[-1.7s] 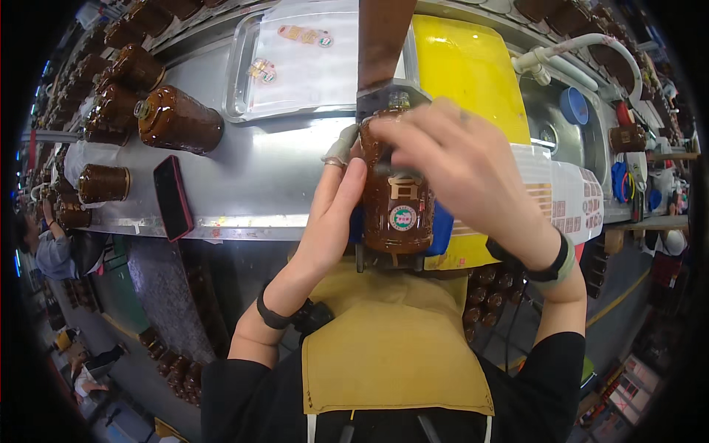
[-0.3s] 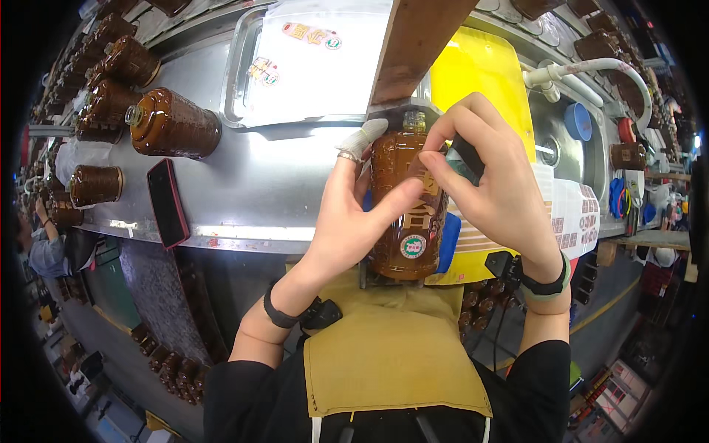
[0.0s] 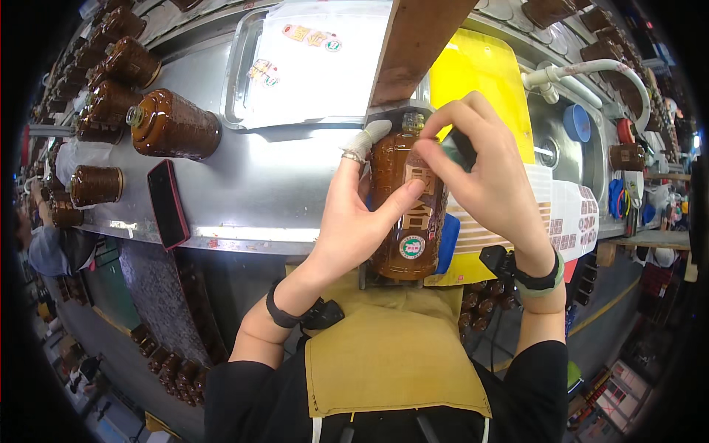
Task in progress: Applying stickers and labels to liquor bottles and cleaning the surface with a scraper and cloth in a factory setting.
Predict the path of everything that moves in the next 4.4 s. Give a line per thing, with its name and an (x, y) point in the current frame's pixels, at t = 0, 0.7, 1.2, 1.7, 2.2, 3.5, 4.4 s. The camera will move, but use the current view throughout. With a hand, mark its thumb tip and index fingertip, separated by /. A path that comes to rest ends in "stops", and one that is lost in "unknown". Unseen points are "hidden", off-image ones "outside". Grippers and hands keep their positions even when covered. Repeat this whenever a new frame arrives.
green and black scraper: (459, 151) (467, 172) (474, 161) (481, 150) (461, 159) (471, 153) (458, 156)
left hand: (419, 184)/(387, 128) (407, 165)/(394, 126) (344, 143)/(385, 128) (407, 148)/(400, 124) (412, 142)/(404, 119) (426, 209)/(412, 156) (401, 138)/(406, 132)
right hand: (429, 148)/(438, 133) (433, 169)/(442, 141) (447, 170)/(432, 147) (473, 136)/(474, 119) (427, 145)/(436, 142) (451, 138)/(438, 144) (425, 139)/(434, 147)

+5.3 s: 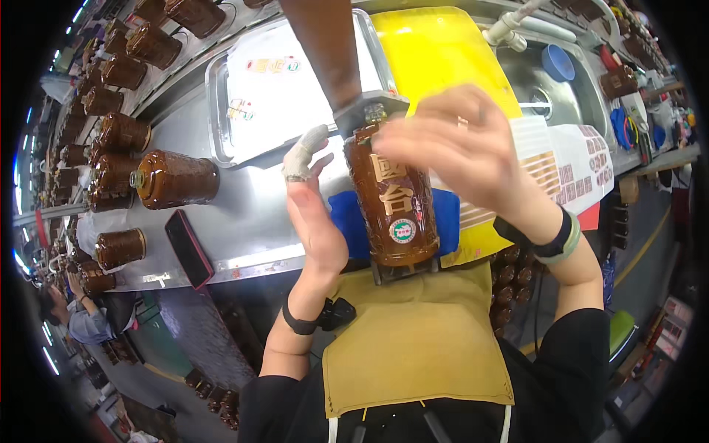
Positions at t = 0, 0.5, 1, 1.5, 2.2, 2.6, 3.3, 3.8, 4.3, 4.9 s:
green and black scraper: (468, 159) (489, 175) (470, 184) (461, 207) (402, 164) (357, 135) (419, 279) (477, 202) (445, 200) (441, 197)
left hand: (291, 187)/(315, 132) (402, 279)/(403, 211) (401, 267)/(394, 210) (400, 270)/(395, 209) (398, 278)/(394, 219) (296, 263)/(267, 176) (352, 291)/(349, 185) (412, 285)/(400, 212) (420, 257)/(398, 207) (414, 288)/(408, 210)
right hand: (410, 150)/(392, 140) (501, 171)/(509, 155) (488, 171)/(476, 157) (422, 218)/(433, 187) (441, 163)/(429, 141) (382, 159)/(373, 142) (442, 271)/(435, 266) (483, 195)/(495, 169) (416, 215)/(430, 181) (431, 202)/(428, 176)

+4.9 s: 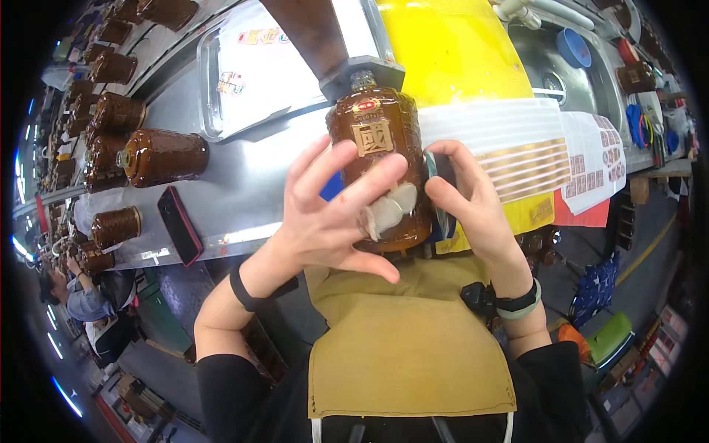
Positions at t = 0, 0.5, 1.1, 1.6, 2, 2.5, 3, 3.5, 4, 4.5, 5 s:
green and black scraper: (436, 177) (470, 141) (460, 112) (416, 166) (379, 208) (509, 103) (484, 101) (502, 102) (466, 258) (480, 234) (475, 234)
thin gold sticker strip: hidden hidden hidden hidden hidden hidden (455, 120) (462, 88) (407, 254) (400, 234) (402, 234)
left hand: (401, 277)/(398, 190) (385, 235)/(375, 138) (389, 195)/(385, 120) (276, 185)/(308, 91) (259, 221)/(297, 118) (364, 260)/(351, 173) (283, 258)/(287, 156) (319, 239)/(296, 178) (391, 266)/(385, 237) (362, 235)/(353, 203) (364, 237)/(355, 209)
right hand: (424, 182)/(424, 153) (486, 118)/(460, 95) (475, 99)/(477, 53) (386, 240)/(365, 230) (407, 230)/(381, 231) (468, 113)/(492, 95) (464, 124)/(468, 90) (476, 102)/(478, 96) (431, 255)/(429, 248) (437, 228)/(451, 225) (432, 228)/(448, 226)

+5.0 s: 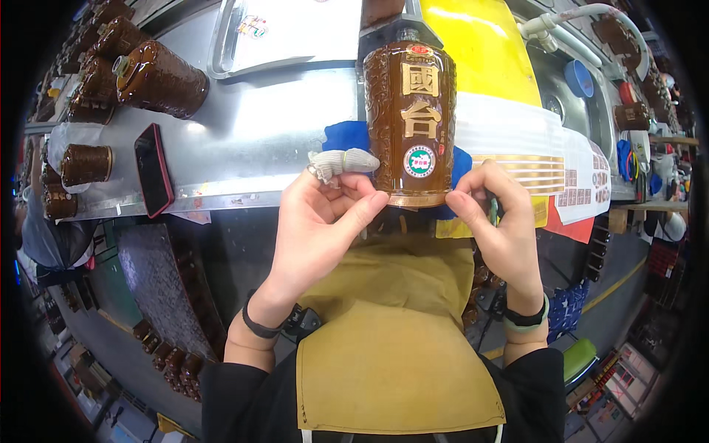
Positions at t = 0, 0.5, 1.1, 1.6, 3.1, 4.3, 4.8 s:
green and black scraper: (492, 209) (490, 210) (490, 210) (489, 210) (487, 214) (481, 193) (490, 193)
left hand: (376, 198)/(369, 166) (379, 197)/(366, 160) (379, 199)/(367, 162) (380, 198)/(367, 161) (384, 197)/(373, 166) (375, 187)/(375, 171) (389, 195)/(377, 132)

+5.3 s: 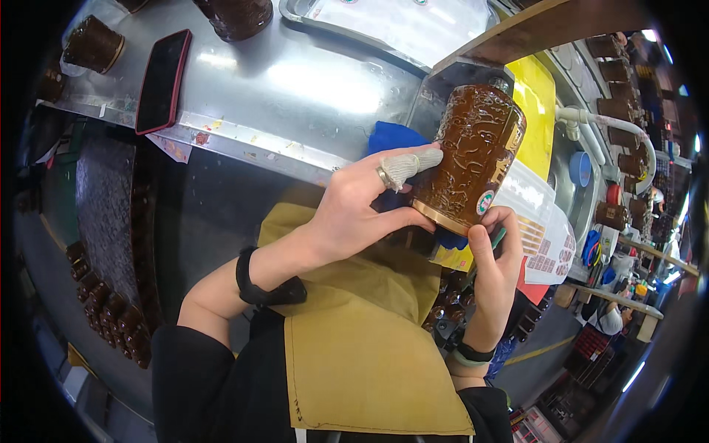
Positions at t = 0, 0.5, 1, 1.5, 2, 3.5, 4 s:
green and black scraper: (497, 236) (497, 239) (497, 240) (497, 241) (486, 255) (460, 260) (506, 261)
thin gold sticker strip: (440, 218) (457, 227) (445, 222) (452, 226) (452, 226) (442, 222) (452, 225)
left hand: (426, 224)/(434, 154) (414, 215)/(437, 211) (414, 210)/(415, 192) (416, 209)/(422, 185) (407, 209)/(416, 203) (429, 208)/(448, 172) (423, 210)/(436, 173)
right hand: (467, 224)/(481, 224) (467, 226)/(483, 227) (468, 225)/(484, 226) (469, 224)/(483, 226) (488, 233)/(489, 224) (486, 239)/(490, 227) (532, 249)/(533, 239)

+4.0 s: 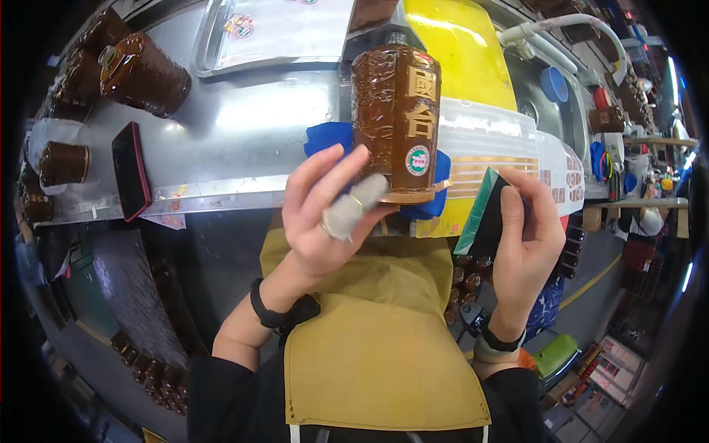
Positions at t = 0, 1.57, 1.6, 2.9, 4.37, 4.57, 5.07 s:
green and black scraper: (484, 213) (474, 212) (474, 212) (479, 212) (471, 213) (474, 213) (469, 209)
left hand: (379, 193)/(366, 154) (363, 194)/(363, 180) (362, 195)/(363, 181) (357, 200)/(367, 198) (370, 198)/(374, 185) (361, 200)/(367, 192) (379, 202)/(392, 194)
right hand: (510, 189)/(506, 177) (442, 204)/(455, 202) (440, 202)/(453, 201) (445, 202)/(454, 203) (433, 205)/(445, 202) stops

